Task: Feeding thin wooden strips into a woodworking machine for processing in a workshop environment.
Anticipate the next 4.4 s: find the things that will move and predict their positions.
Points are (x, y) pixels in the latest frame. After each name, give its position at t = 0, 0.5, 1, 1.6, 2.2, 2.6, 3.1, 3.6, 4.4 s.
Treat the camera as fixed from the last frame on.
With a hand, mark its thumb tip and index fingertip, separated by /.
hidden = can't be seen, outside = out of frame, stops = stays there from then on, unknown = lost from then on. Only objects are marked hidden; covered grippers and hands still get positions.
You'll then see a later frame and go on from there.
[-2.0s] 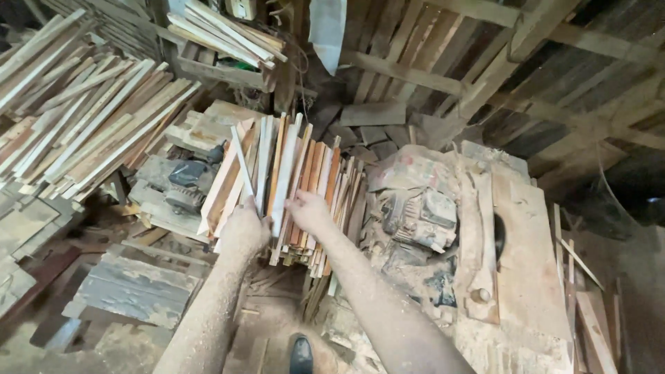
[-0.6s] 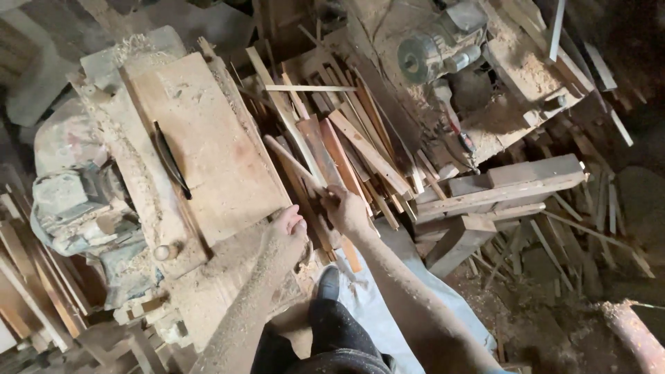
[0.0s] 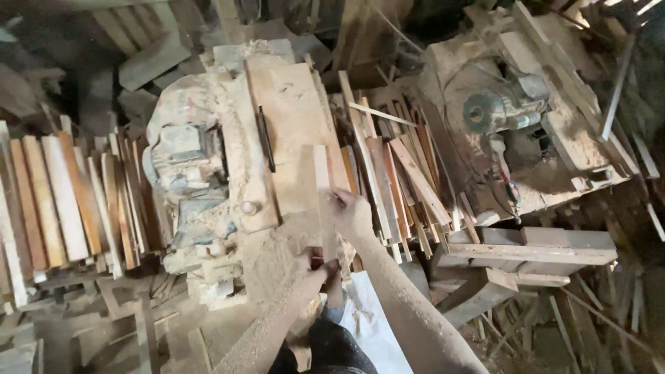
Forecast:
pale wooden strip: (326, 216) (291, 239) (291, 225) (276, 195) (276, 163) (285, 228) (299, 191) (288, 236) (281, 200)
left hand: (335, 261)/(331, 256) (320, 308)/(284, 270) (303, 312)/(299, 257) (292, 280)/(290, 242) (292, 233)/(286, 196) (299, 295)/(295, 295) (298, 260)/(290, 232) (324, 308)/(291, 269) (294, 282)/(293, 238)
right hand: (331, 199)/(325, 202) (285, 213)/(283, 217) (284, 193)/(287, 208) (289, 219)/(294, 234) (283, 186)/(285, 183) (298, 249)/(311, 264) (296, 196)/(304, 210) (286, 220)/(286, 233) (289, 216)/(292, 232)

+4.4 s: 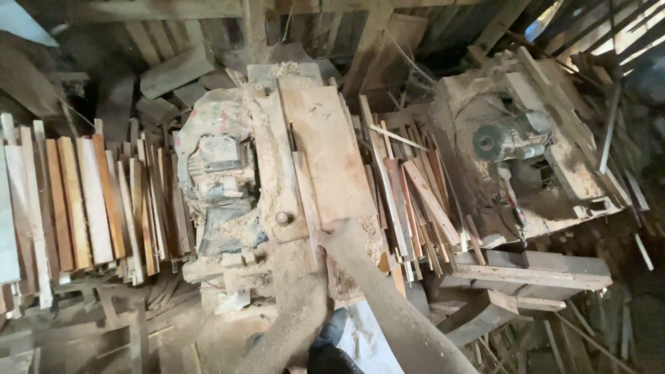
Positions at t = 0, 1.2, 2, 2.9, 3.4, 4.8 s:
pale wooden strip: (311, 213) (302, 178) (308, 260) (31, 215) hidden hidden
left hand: (320, 293)/(319, 250) (316, 235)/(315, 241) (325, 322)/(319, 318) (10, 272)/(3, 260) (191, 250)/(192, 233) (402, 237)/(377, 222)
right hand: (318, 228)/(323, 244) (308, 194)/(310, 192) (314, 287)/(323, 288) outside/(4, 255) (202, 244)/(201, 230) (395, 247)/(395, 232)

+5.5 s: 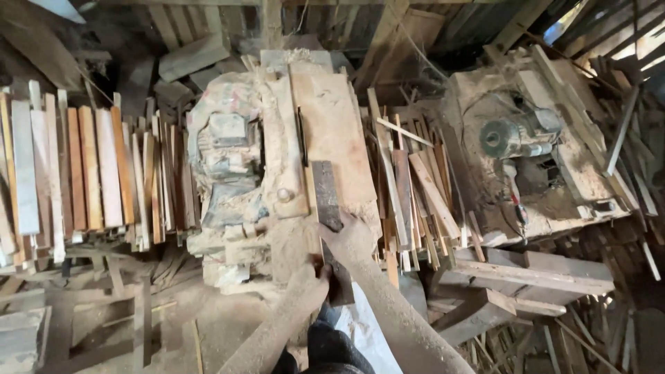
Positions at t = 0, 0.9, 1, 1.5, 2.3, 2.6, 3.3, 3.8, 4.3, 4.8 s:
yellow plank with a dark weathered face: (330, 229) (320, 210) (320, 207) (319, 198) (314, 185) (316, 181) (315, 174) (315, 171) (314, 167) (313, 165)
left hand: (327, 266)/(325, 263) (320, 286)/(316, 244) (320, 286)/(316, 241) (316, 275)/(316, 230) (310, 252)/(312, 218) (314, 253)/(311, 211) (308, 241)/(312, 204) (310, 238)/(312, 201) (306, 229)/(312, 198) (313, 231)/(310, 189)
right hand: (315, 223)/(335, 215) (303, 204)/(328, 206) (303, 202)/(326, 195) (303, 190)/(325, 198) (301, 179)/(310, 186) (301, 175)/(313, 184) (300, 167)/(314, 177) (299, 162)/(308, 171) (316, 162)/(321, 148) (314, 157)/(317, 149)

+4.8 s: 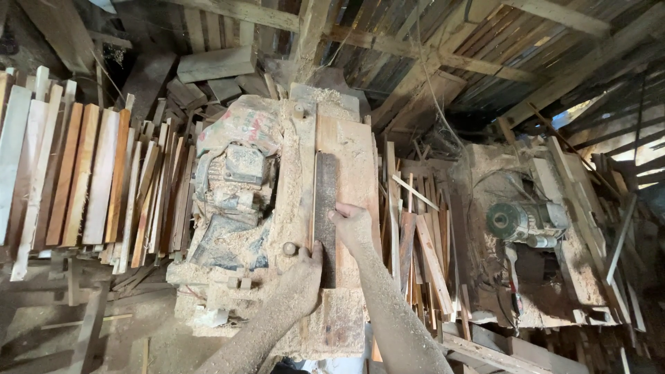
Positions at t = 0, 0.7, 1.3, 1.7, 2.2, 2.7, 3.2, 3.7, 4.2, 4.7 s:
yellow plank with a dark weathered face: (325, 217) (325, 210) (325, 207) (325, 204) (326, 235) (335, 321) (330, 300) (320, 273) (322, 260) (323, 250)
left hand: (309, 287)/(316, 241) (308, 278)/(315, 235) (310, 274)/(316, 230) (307, 268)/(316, 228) (310, 310)/(316, 267) (331, 356)/outside (328, 360)/(327, 349) (311, 339)/(314, 307) (309, 332)/(314, 292) (307, 319)/(314, 283)
right hand: (329, 211)/(332, 201) (330, 205)/(335, 198) (330, 201)/(336, 194) (329, 199)/(335, 193) (330, 230)/(334, 223) (337, 321)/(342, 286) (326, 287)/(326, 285) (306, 272)/(320, 287) (307, 253)/(328, 270) (309, 242)/(325, 262)

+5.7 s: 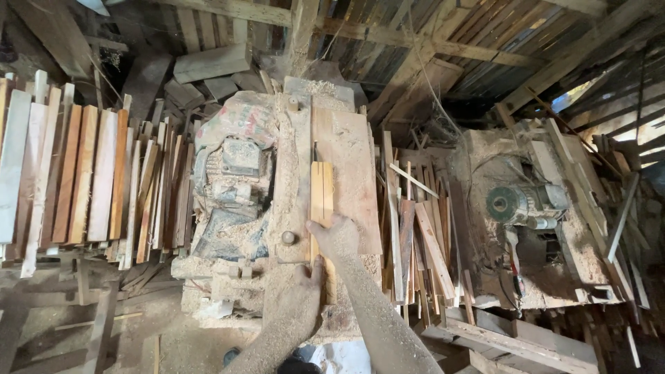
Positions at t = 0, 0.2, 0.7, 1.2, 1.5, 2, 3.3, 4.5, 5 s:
yellow plank with a dark weathered face: (323, 226) (323, 225) (323, 219) (325, 215) (324, 212) (324, 208) (323, 199) (323, 202) (337, 279)
left hand: (312, 295)/(318, 258) (309, 289)/(318, 256) (310, 289)/(317, 248) (320, 281)/(319, 247) (313, 274)/(320, 239) (310, 277)/(318, 233) (315, 271)/(317, 224) (318, 280)/(319, 238) (336, 340)/(328, 310)
right hand: (309, 220)/(316, 221) (308, 218)/(313, 212) (308, 211)/(311, 208) (330, 228)/(328, 241) (328, 221)/(327, 214) (327, 216)/(324, 216) (321, 208)/(322, 216) (325, 217)/(321, 218) (347, 303)/(346, 289)

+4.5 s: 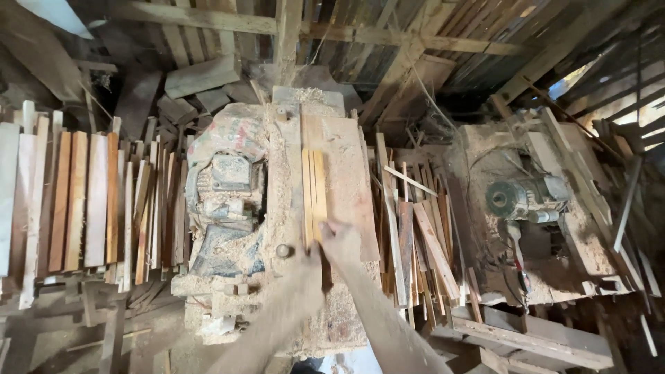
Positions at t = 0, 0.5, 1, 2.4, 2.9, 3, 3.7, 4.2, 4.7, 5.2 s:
yellow plank with a dark weathered face: (316, 213) (335, 291) (385, 266) (338, 280) (337, 262) (345, 260) (345, 260) (345, 260) (337, 285) (340, 285)
narrow yellow sawn strip: hidden hidden (365, 256) (383, 259) (360, 258) (327, 268) outside outside hidden hidden
left hand: (315, 294)/(313, 250) (336, 354)/(327, 322) (353, 300)/(347, 290) (348, 304)/(335, 279) (336, 290)/(319, 277) (310, 288)/(309, 278) outside (58, 277)/(71, 265) (306, 315)/(309, 311) (350, 326)/(340, 317)
right hand: (319, 228)/(316, 229) (344, 316)/(344, 301) (380, 286)/(395, 302) (361, 286)/(364, 285) (347, 292)/(353, 277) (321, 299)/(327, 282) (11, 257)/(31, 251) (114, 265)/(118, 250) (317, 274)/(340, 266) (352, 271)/(346, 272)

